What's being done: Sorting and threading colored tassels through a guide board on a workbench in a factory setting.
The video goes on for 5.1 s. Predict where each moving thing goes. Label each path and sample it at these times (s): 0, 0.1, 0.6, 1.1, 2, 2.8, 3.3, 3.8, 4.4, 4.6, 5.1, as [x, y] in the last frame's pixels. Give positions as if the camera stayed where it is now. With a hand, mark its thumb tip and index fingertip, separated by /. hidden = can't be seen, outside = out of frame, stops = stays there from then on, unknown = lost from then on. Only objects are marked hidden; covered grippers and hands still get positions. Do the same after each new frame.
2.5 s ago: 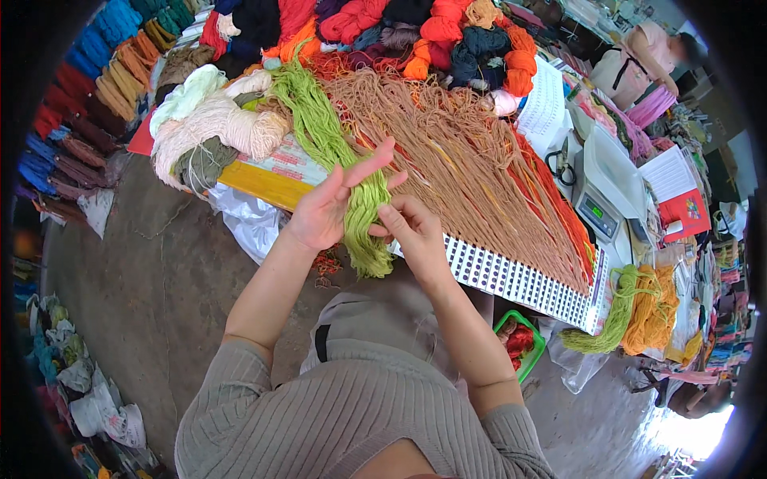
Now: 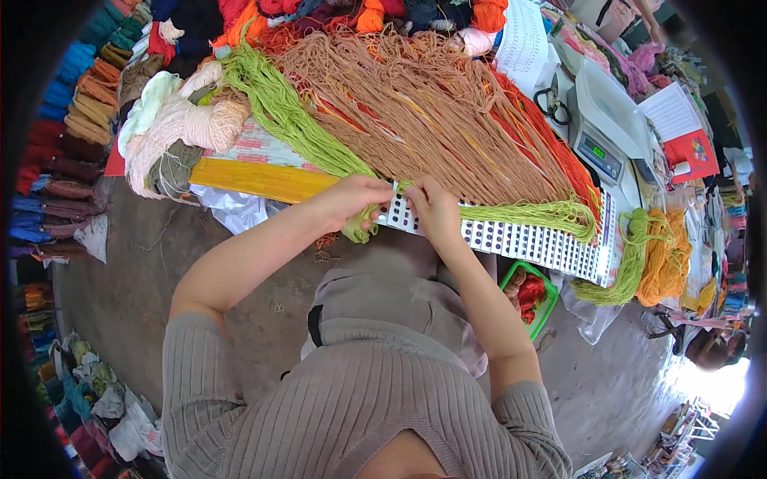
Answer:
large bundle of lime green yarn: [358, 223] [358, 230] [341, 239] [356, 230] [341, 218] [343, 226] [342, 215] [354, 226] [356, 228] [326, 215] [291, 209]
thin lime green yarn tassel: [515, 213] [516, 215] [515, 214] [510, 213] [490, 218] [488, 218] [488, 218] [487, 217] [472, 215] [364, 178] [339, 174]
white perforated guide board: [497, 237] [498, 239] [495, 237] [496, 238] [482, 237] [483, 239] [483, 238] [488, 236] [485, 234] stops
left hand: [392, 193]/[395, 196] [396, 203]/[393, 197] [390, 193]/[396, 191] [391, 195]/[392, 202] [339, 165]/[348, 174] [377, 178]/[378, 173] [345, 171]/[370, 154] [390, 197]/[393, 195] [374, 174]/[375, 186] [293, 155]/[305, 162] [378, 195]/[375, 178]
right hand: [408, 190]/[411, 192] [408, 191]/[413, 194] [405, 195]/[412, 194] [403, 194]/[408, 182] [398, 195]/[408, 183] [396, 206]/[384, 168] [400, 198]/[404, 180] [399, 199]/[402, 183] [390, 200]/[395, 185] [391, 200]/[393, 186] [421, 189]/[427, 186]

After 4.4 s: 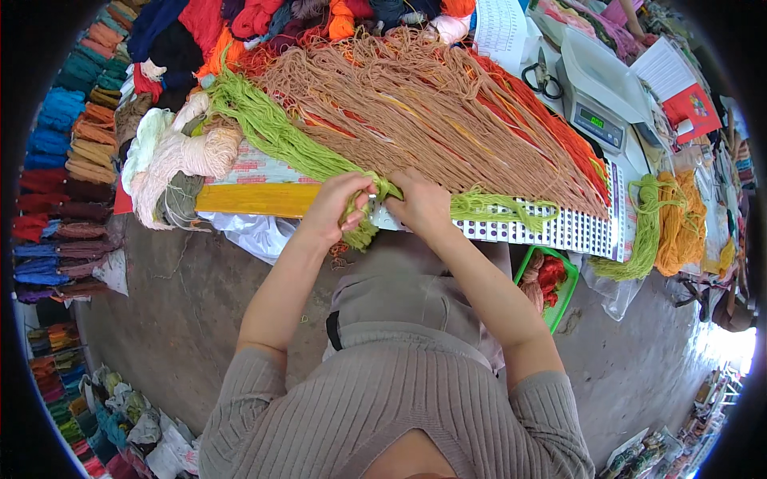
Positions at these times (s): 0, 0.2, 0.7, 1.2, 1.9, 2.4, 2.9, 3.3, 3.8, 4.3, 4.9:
large bundle of lime green yarn: [358, 234] [325, 225] [294, 223] [335, 198] [318, 217] [336, 220] [226, 191] [269, 198] [315, 214] [303, 205] [329, 222]
thin lime green yarn tassel: [473, 205] [359, 183] [336, 182] [329, 184] [319, 179] [304, 166] [288, 135] hidden hidden hidden hidden
left hand: [368, 178]/[372, 189] [285, 172]/[298, 177] [377, 197]/[372, 181] [365, 200]/[361, 193] [360, 192]/[358, 188] [348, 163]/[348, 160] [222, 83]/[223, 69] [361, 182]/[368, 167] [326, 152]/[328, 146] [255, 168]/[286, 150] [270, 180]/[293, 185]
right hand: [390, 201]/[393, 186] [392, 201]/[392, 186] [420, 185]/[426, 181] [412, 184]/[412, 176] [389, 202]/[403, 182] [397, 202]/[400, 184] [389, 205]/[386, 191] [390, 202]/[402, 179] [390, 203]/[402, 179] [394, 189]/[398, 174] [362, 203]/[360, 211]

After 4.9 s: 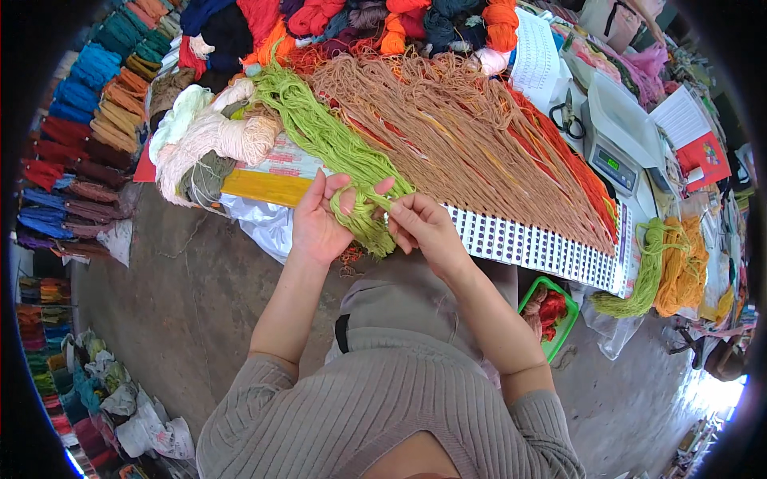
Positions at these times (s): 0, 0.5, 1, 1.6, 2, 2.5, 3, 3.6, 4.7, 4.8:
large bundle of lime green yarn: [363, 220] [316, 252] [273, 253] [396, 236] [381, 251] [388, 245] [378, 240] [378, 228] [386, 239] [389, 240]
thin lime green yarn tassel: [379, 201] [534, 190] [584, 184] [535, 232] [534, 231] [530, 231] [523, 232] [509, 235] stops
white perforated guide board: [503, 241] [503, 241] [503, 241] [523, 252] [522, 251] [519, 252] [512, 251] stops
left hand: [312, 173]/[337, 180] [262, 225]/[273, 213] [339, 196]/[356, 188] [430, 211]/[429, 212] [428, 214]/[428, 212] [428, 211]/[429, 214] [409, 193]/[409, 203] [376, 178]/[393, 169] [423, 216]/[426, 212] [422, 214]/[426, 210]
right hand: [396, 209]/[391, 217] [652, 137]/[620, 118] [590, 143]/[584, 133] [444, 207]/[447, 208] [442, 208]/[448, 208] [436, 214]/[445, 202] [434, 212]/[442, 201] [432, 211]/[442, 204] [436, 216]/[440, 203] [432, 218]/[438, 203]

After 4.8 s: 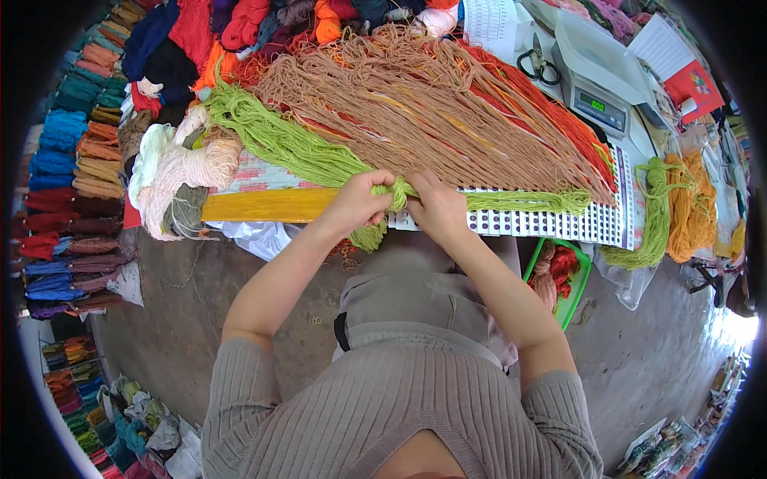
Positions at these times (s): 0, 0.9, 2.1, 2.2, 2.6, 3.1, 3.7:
large bundle of lime green yarn: [367, 234] [352, 210] [309, 227] [307, 223] [322, 209] [335, 232] [332, 214]
thin lime green yarn tassel: [494, 200] [494, 201] [347, 176] [347, 178] [349, 176] [335, 164] [338, 171]
left hand: [395, 199]/[399, 194] [400, 203]/[392, 193] [347, 179]/[340, 164] [389, 194]/[385, 179] [387, 192]/[382, 187] [355, 177]/[352, 163] [386, 188]/[382, 178]
right hand: [408, 200]/[411, 184] [407, 198]/[406, 185] [432, 184]/[436, 179] [429, 184]/[433, 179] [428, 184]/[428, 175] [399, 200]/[412, 182] [406, 199]/[417, 181]

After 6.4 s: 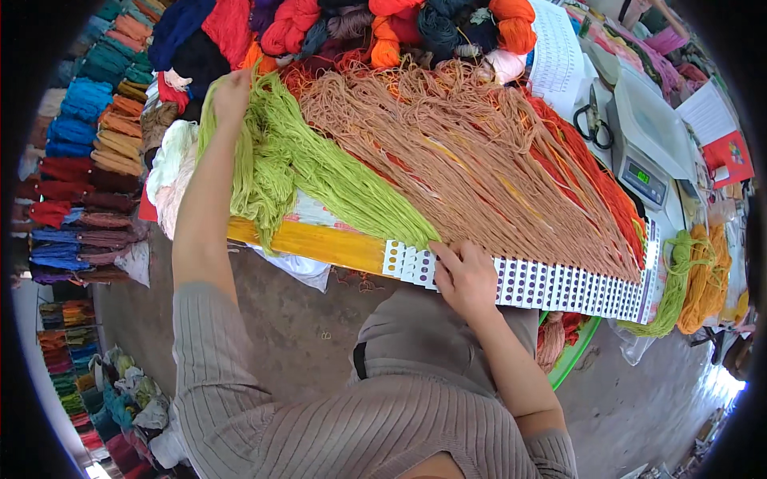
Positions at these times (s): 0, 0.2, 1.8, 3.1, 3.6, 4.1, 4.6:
large bundle of lime green yarn: [248, 156] [237, 154] [232, 139] [263, 146] [302, 193] [329, 208] [291, 186]
thin lime green yarn tassel: hidden hidden hidden [533, 215] [576, 277] [536, 146] [655, 285]
left hand: [251, 78]/[249, 79] [285, 111]/[283, 106] [88, 96]/[120, 34] [163, 82]/[177, 70] [296, 106]/[317, 88] [339, 171]/[349, 166] [288, 109]/[305, 103]
right hand: [442, 265]/[436, 246] [442, 264]/[435, 245] [486, 328]/[486, 307] [662, 263]/[650, 265] [559, 174]/[552, 181] unknown

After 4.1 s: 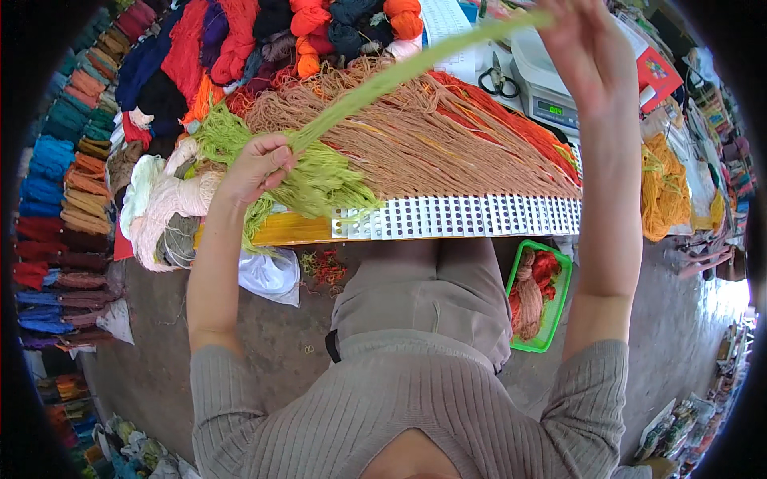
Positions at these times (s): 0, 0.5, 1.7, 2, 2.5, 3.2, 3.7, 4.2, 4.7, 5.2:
large bundle of lime green yarn: [282, 180] [251, 168] [268, 198] [271, 205] [280, 206] [280, 200] [281, 198] [281, 199] [287, 191] [283, 209]
thin lime green yarn tassel: [401, 72] [582, 173] [509, 208] [504, 208] [500, 209] [492, 210] [491, 208] [490, 209] [342, 190] [343, 197]
white perforated guide board: [464, 217] [464, 217] [484, 224] [483, 224] [481, 224] [481, 222] [483, 222] [483, 223] [473, 216] [476, 217]
left hand: [285, 147]/[294, 145] [244, 107]/[256, 104] [393, 207]/[397, 208] [385, 206]/[385, 207] [373, 195]/[372, 203] [388, 218]/[402, 193] [391, 205]/[392, 197] [389, 203]/[389, 196] [268, 170]/[282, 175] [378, 206]/[372, 190]
right hand: outside [517, 136]/[509, 127] [404, 208]/[403, 207] [402, 211]/[407, 199] [399, 209]/[404, 199] [412, 203]/[412, 191] [402, 209]/[405, 195] [404, 211]/[404, 195] [397, 213]/[395, 199] [416, 199]/[418, 193]

